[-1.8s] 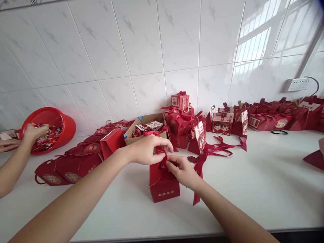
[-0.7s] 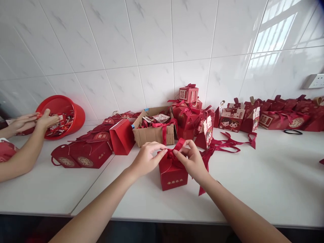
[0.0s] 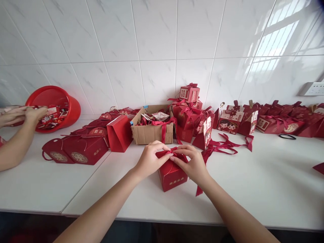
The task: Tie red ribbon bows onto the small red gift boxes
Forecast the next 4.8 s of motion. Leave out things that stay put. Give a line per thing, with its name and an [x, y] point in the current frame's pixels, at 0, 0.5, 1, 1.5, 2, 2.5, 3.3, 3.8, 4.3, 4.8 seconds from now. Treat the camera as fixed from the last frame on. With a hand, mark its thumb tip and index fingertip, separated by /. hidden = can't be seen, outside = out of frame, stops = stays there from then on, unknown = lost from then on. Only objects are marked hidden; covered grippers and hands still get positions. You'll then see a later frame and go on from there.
small red gift box with ribbon bow: [173, 173] [174, 172] [173, 164] [169, 169] [169, 170] [169, 167] [169, 174] stops
left hand: [171, 153]/[171, 153] [173, 148]/[176, 150] [171, 150]/[171, 148] [169, 154]/[169, 154] [168, 155]/[168, 155] [165, 153]/[164, 155] [169, 152]/[165, 155] [170, 157]/[168, 161] [170, 156]/[166, 161] [169, 153]/[162, 158]
right hand: [171, 157]/[171, 154] [174, 152]/[170, 158] [176, 148]/[170, 150] [179, 151]/[174, 148] [172, 142]/[171, 139] [174, 148]/[171, 149] [182, 155]/[169, 156] [183, 157]/[168, 158] [182, 162]/[168, 167] [183, 161]/[168, 167]

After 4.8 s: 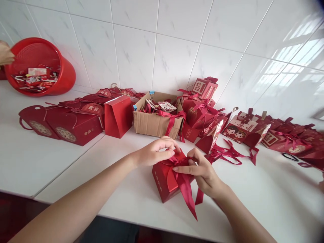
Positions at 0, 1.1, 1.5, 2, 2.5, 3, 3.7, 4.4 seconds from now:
left hand: [176, 154]/[167, 158] [183, 159]/[164, 156] [186, 162]/[166, 160] [184, 164]/[165, 159] [182, 156]/[168, 160] [181, 154]/[176, 157] [183, 149]/[175, 158] [175, 142]/[166, 156]
right hand: [191, 165]/[173, 170] [193, 155]/[196, 154] [192, 155]/[193, 154] [194, 155]/[198, 154] [193, 154]/[190, 150] [182, 164]/[179, 163] [179, 168]/[177, 169] [196, 149]/[190, 148]

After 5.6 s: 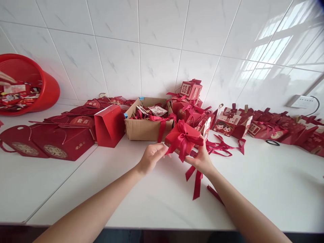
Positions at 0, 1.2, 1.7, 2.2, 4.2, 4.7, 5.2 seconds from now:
small red gift box with ribbon bow: [184, 140] hidden [221, 137] hidden hidden [203, 120] [198, 120]
left hand: [167, 147]/[169, 158] [157, 141]/[157, 147] [158, 142]/[157, 148] [156, 139]/[155, 145] [159, 141]/[158, 144] stops

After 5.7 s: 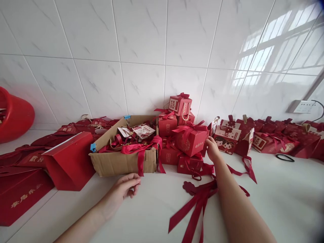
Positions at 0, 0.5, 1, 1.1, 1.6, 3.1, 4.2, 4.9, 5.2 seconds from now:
small red gift box with ribbon bow: [191, 140] [191, 140] [191, 140] [191, 140] [193, 143] [215, 129] [191, 129] [187, 129] [187, 129]
left hand: [141, 179]/[138, 184] [142, 180]/[139, 185] [141, 181]/[139, 186] [141, 182]/[139, 185] [144, 185]/[140, 188] [141, 181]/[141, 184] [144, 185]/[145, 184] [146, 189]/[146, 188] [146, 190]/[147, 191]
right hand: [203, 139]/[204, 137] [206, 146]/[209, 139] [252, 127]/[270, 110] [227, 130]/[245, 110] [188, 147]/[206, 131] [195, 144]/[236, 131] [187, 144]/[194, 134] unknown

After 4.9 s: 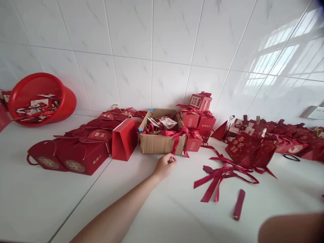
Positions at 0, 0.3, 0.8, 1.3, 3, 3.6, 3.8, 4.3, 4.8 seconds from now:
plain red triangular gift box: [124, 140] [124, 140] [125, 133] [122, 135] [190, 171] [190, 170] [191, 170] [190, 176] [190, 176]
white illustrated card: [168, 122] [168, 122] [168, 122] [168, 122] [169, 121] [167, 105] [181, 122] [190, 166] [191, 164]
left hand: [176, 162]/[176, 162] [177, 163]/[177, 164] [130, 138]/[121, 132] [120, 134]/[103, 122] [168, 113]/[165, 111] [170, 109]/[167, 102] [185, 134]/[170, 109] [191, 155]/[190, 154] [194, 157]/[188, 155]

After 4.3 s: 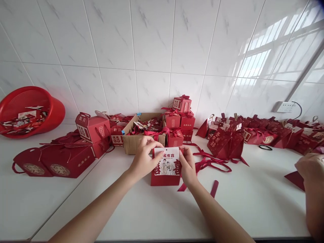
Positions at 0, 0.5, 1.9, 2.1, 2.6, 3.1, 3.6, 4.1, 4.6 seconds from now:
plain red triangular gift box: [166, 170] [166, 170] [166, 170] [167, 169] [166, 170] [165, 169] [164, 169] [165, 170] [171, 167]
white illustrated card: [167, 162] [168, 160] [168, 160] [168, 160] [166, 161] [165, 161] [165, 161] [166, 161] [172, 157]
dark red handle strap: hidden hidden hidden hidden hidden hidden hidden [154, 101] [154, 173]
left hand: [163, 151]/[162, 150] [165, 152]/[163, 151] [144, 131]/[142, 129] [141, 112]/[139, 109] [153, 121]/[151, 120] [154, 121]/[153, 119] [155, 122]/[153, 121] [156, 105]/[156, 104] [153, 158]/[158, 156]
right hand: [180, 151]/[178, 150] [173, 154]/[176, 152] [170, 156]/[173, 153] [170, 156]/[173, 154] [171, 155]/[174, 157] [170, 155]/[174, 157] [170, 155]/[174, 157] [170, 156]/[173, 157] [174, 155]/[179, 156]

